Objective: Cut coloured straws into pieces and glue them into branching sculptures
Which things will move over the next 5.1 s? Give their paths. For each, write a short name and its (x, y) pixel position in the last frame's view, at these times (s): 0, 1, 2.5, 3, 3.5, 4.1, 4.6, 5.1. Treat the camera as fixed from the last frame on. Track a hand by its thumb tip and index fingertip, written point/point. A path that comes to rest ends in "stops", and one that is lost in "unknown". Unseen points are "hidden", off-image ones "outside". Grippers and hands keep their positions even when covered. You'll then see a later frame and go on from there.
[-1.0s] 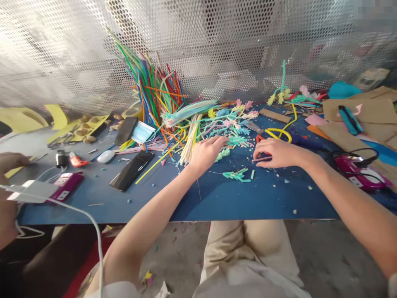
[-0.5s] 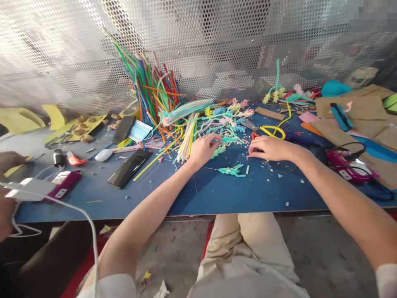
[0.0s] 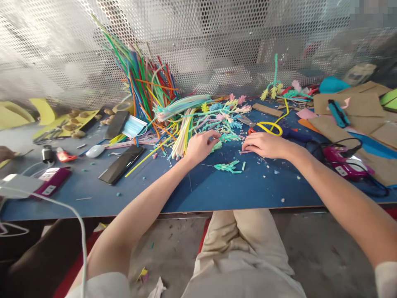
purple glue gun: (298, 136) (298, 136) hidden (311, 96) (269, 127) (269, 129) (268, 129) (277, 119)
short pink straw piece: (247, 151) (233, 140) (249, 151) stops
mint green branching sprig: (216, 147) (234, 155) (222, 143) (219, 145) stops
left hand: (217, 141)/(220, 138) (227, 146)/(230, 141) (219, 139)/(217, 133) (219, 136)/(218, 135) (221, 140)/(223, 133) (220, 141)/(222, 137) (221, 141)/(222, 138) (214, 134)/(214, 135)
right hand: (246, 148)/(245, 153) (238, 141)/(241, 139) unknown

